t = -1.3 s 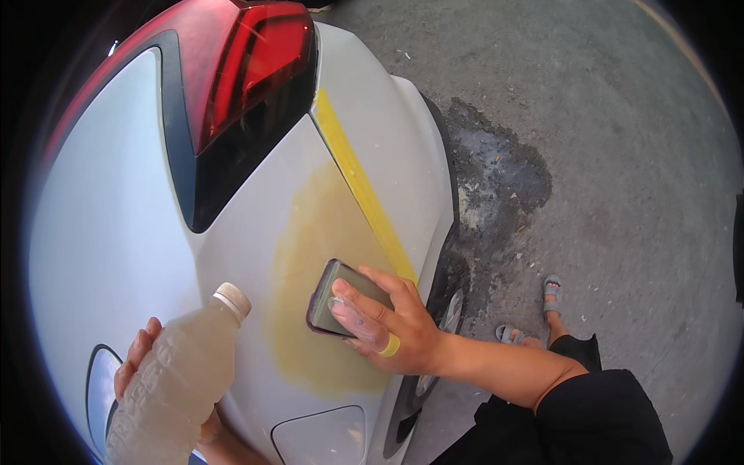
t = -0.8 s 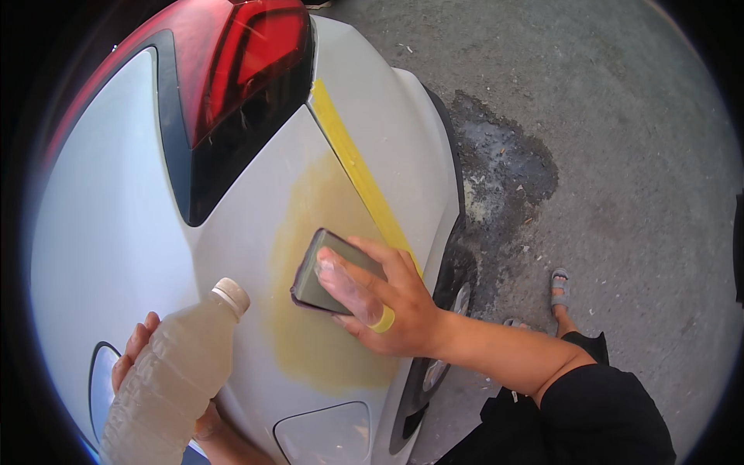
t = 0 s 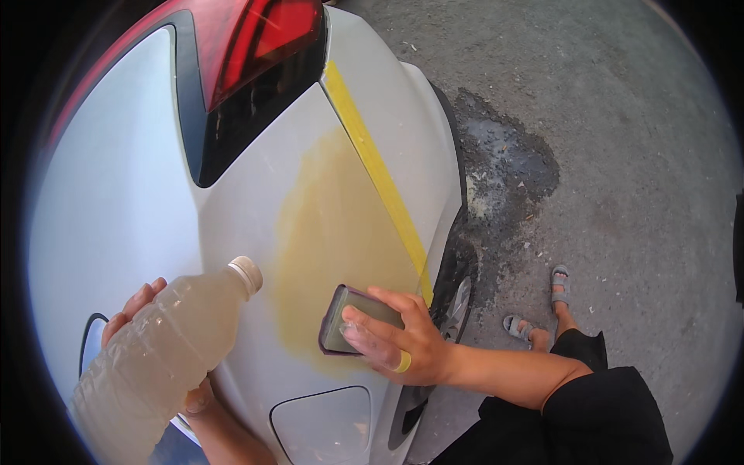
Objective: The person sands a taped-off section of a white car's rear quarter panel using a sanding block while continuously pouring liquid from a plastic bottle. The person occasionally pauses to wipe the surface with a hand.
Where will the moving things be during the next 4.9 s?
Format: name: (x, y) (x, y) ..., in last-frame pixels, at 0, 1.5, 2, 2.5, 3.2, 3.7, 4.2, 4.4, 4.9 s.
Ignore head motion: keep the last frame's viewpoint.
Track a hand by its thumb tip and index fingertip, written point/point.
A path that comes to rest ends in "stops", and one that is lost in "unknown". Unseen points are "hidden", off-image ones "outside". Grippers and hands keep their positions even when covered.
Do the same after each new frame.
sanding block with purple edge: (358, 322) (351, 331) (342, 321) (354, 301) (360, 225) (390, 250) (420, 280) (391, 222) (393, 222)
plastic water bottle: (163, 349) (150, 305) (150, 303) (148, 305) (150, 314) (150, 322) (148, 331) (148, 328) (145, 323)
left hand: (195, 400)/(116, 302) (144, 343)/(123, 259) (144, 338)/(124, 257) (148, 340)/(125, 260) (149, 357)/(118, 267) (135, 378)/(106, 274) (115, 392)/(98, 282) (108, 390)/(92, 279) (109, 387)/(87, 277)
right hand: (355, 327)/(339, 303) (355, 348)/(339, 330) (345, 337)/(328, 308) (355, 323)/(351, 285) (357, 271)/(361, 222) (382, 291)/(393, 240) (401, 308)/(414, 260) (390, 271)/(403, 217) (393, 272)/(408, 216)

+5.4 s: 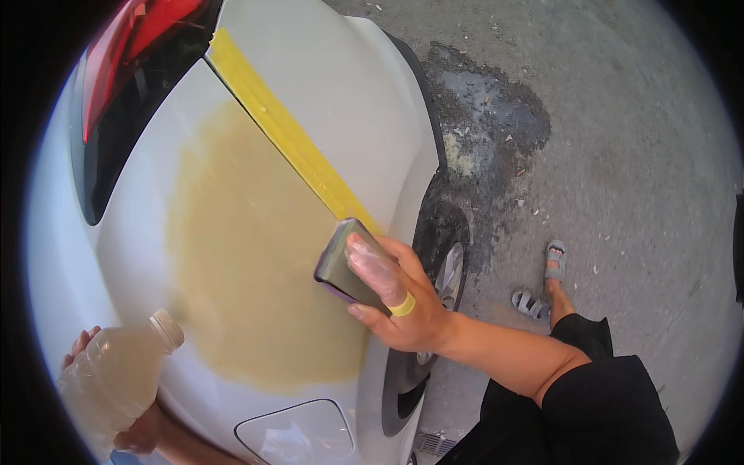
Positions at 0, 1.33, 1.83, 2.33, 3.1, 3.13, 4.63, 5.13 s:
sanding block with purple edge: (353, 265) (296, 237) (297, 245) (274, 204) (311, 263) (307, 252) (227, 140) (240, 152)
plastic water bottle: (116, 374) (127, 394) (136, 380) (128, 376) (126, 375) (126, 375) (110, 369) (109, 368)
left hand: (107, 440)/(70, 345) (134, 452)/(82, 369) (139, 430)/(93, 357) (141, 437)/(84, 353) (133, 432)/(84, 348) (132, 432)/(84, 347) (117, 420)/(71, 320) (122, 421)/(72, 316)
right hand: (351, 302)/(349, 249) (303, 281)/(290, 227) (293, 278)/(282, 221) (280, 250)/(268, 187) (303, 285)/(290, 222) (311, 293)/(299, 230) (231, 187)/(220, 130) (249, 201)/(237, 130)

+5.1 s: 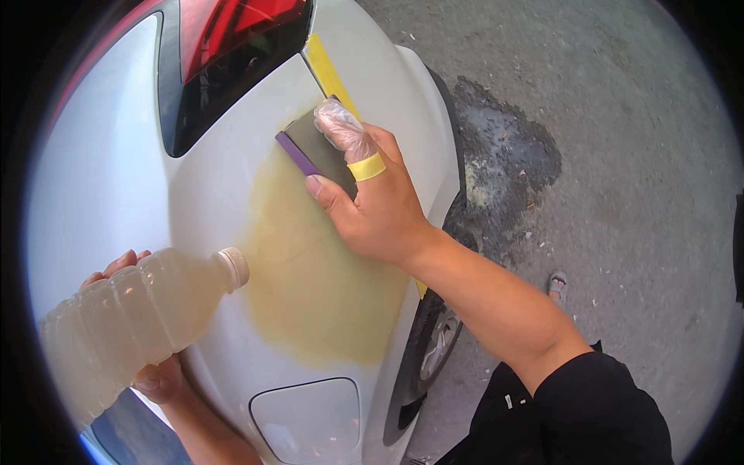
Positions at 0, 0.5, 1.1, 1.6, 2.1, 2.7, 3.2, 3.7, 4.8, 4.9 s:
sanding block with purple edge: (321, 146) (319, 162) (336, 324) (329, 338) (353, 352) (355, 262) (374, 253) (402, 254) (383, 378) (396, 313)
plastic water bottle: (137, 319) (138, 325) (132, 328) (135, 327) (143, 329) (145, 319) (143, 312) (137, 258) (150, 272) (155, 265)
left hand: (143, 374)/(101, 260) (152, 378)/(100, 270) (142, 374)/(107, 278) (141, 370)/(106, 282) (146, 375)/(116, 288) (130, 368)/(111, 283) (103, 368)/(99, 273) (79, 308)/(89, 251) (88, 308)/(95, 251) (98, 299)/(103, 244)
right hand: (318, 190)/(324, 128) (318, 218)/(318, 162) (344, 352)/(324, 338) (336, 351)/(312, 335) (357, 368)/(346, 356) (353, 297)/(349, 255) (367, 287)/(371, 238) (391, 289)/(406, 245) (380, 399)/(381, 384) (382, 346)/(393, 317)

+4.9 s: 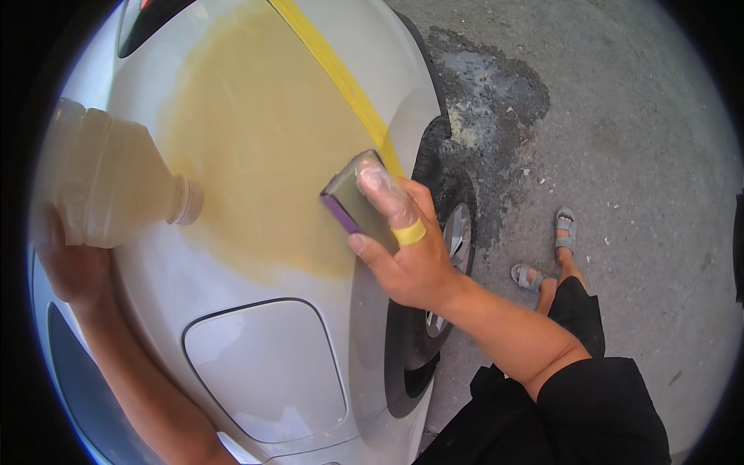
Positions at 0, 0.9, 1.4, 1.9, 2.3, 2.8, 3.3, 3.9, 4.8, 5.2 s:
sanding block with purple edge: (364, 200) (367, 187) (356, 283) (357, 284) (368, 208) (354, 165) (373, 182) (317, 108) (330, 170) (307, 136)
plastic water bottle: (105, 180) (100, 196) (98, 209) (96, 216) (92, 225) (92, 237) (92, 255) (95, 252) (89, 248) (90, 240)
left hand: (48, 209)/(63, 162) (46, 224)/(66, 173) (44, 241)/(71, 173) (43, 255)/(74, 172) (41, 269)/(70, 174) unknown
right hand: (354, 258)/(356, 197) (353, 236)/(362, 171) (355, 324)/(351, 275) (355, 321)/(353, 271) (357, 247)/(363, 189) (354, 208)/(352, 154) (366, 224)/(367, 168) (321, 164)/(324, 101) (334, 230)/(324, 168) (313, 196)/(306, 131)

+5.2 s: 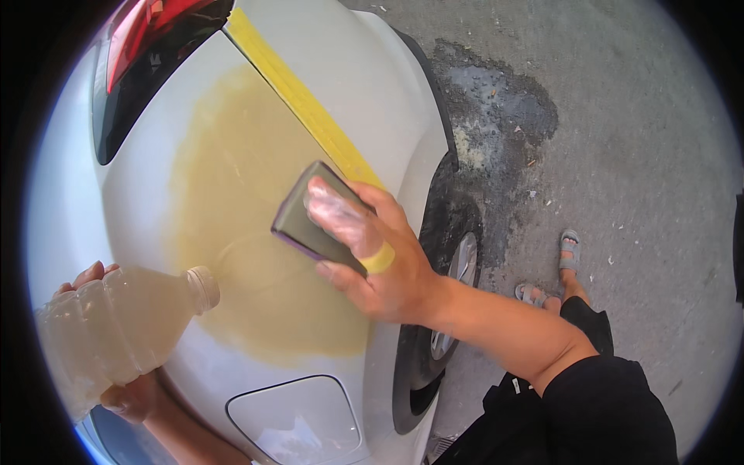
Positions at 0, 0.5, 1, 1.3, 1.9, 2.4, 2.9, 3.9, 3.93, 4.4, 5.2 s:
sanding block with purple edge: (321, 217) (328, 294) (323, 311) (275, 197) (303, 295) (269, 236) (254, 163) (276, 172) (289, 203) (280, 214) (231, 121)
plastic water bottle: (119, 328) (121, 323) (113, 324) (115, 323) (114, 332) (113, 333) (115, 331) (123, 312) (123, 312) (116, 324) (108, 329)
left hand: (98, 396)/(68, 275) (107, 386)/(73, 278) (106, 393)/(69, 284) (103, 389)/(71, 281) (109, 392)/(72, 283) (109, 393)/(72, 285) (105, 391)/(70, 284) (112, 368)/(81, 280) (111, 369)/(80, 280) (112, 377)/(75, 287) (108, 380)/(73, 293)
right hand: (330, 273)/(320, 218) (335, 319)/(311, 288) (327, 327)/(300, 308) (285, 250)/(270, 189) (315, 325)/(282, 310) (289, 286)/(251, 238) (264, 220)/(244, 155) (282, 219)/(266, 166) (299, 249)/(281, 200) (296, 260)/(268, 217) (247, 182)/(228, 124)

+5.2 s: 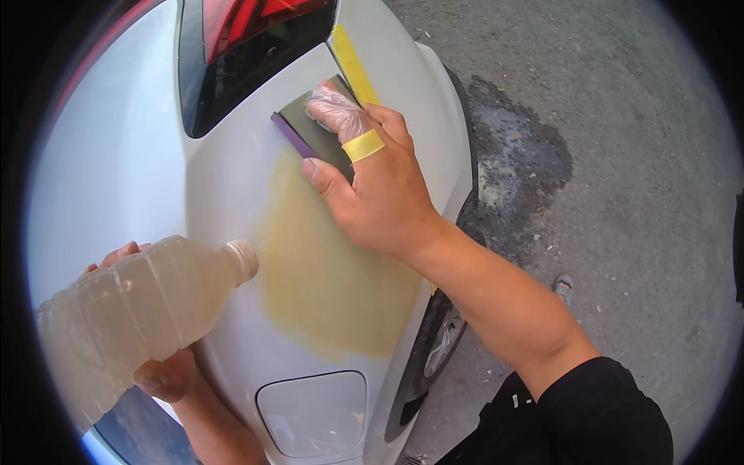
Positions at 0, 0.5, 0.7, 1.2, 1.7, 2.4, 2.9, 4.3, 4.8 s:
sanding block with purple edge: (321, 129) (355, 197) (370, 268) (379, 212) (367, 167) (399, 216) (369, 169) (353, 171) (362, 165)
plastic water bottle: (139, 312) (151, 327) (156, 331) (152, 323) (139, 333) (152, 337) (155, 339) (145, 321) (146, 314)
left hand: (140, 372)/(93, 260) (146, 394)/(97, 275) (155, 398)/(102, 284) (129, 384)/(96, 279) (120, 401)/(79, 285) (129, 399)/(90, 287) (147, 414)/(92, 298) (134, 394)/(93, 278) (121, 391)/(88, 266)
right hand: (322, 192)/(320, 132) (352, 244)/(355, 184) (366, 308)/(363, 266) (366, 254)/(377, 201) (354, 214)/(376, 141) (386, 251)/(393, 200) (358, 213)/(370, 149) (344, 204)/(351, 139) (366, 226)/(372, 165)

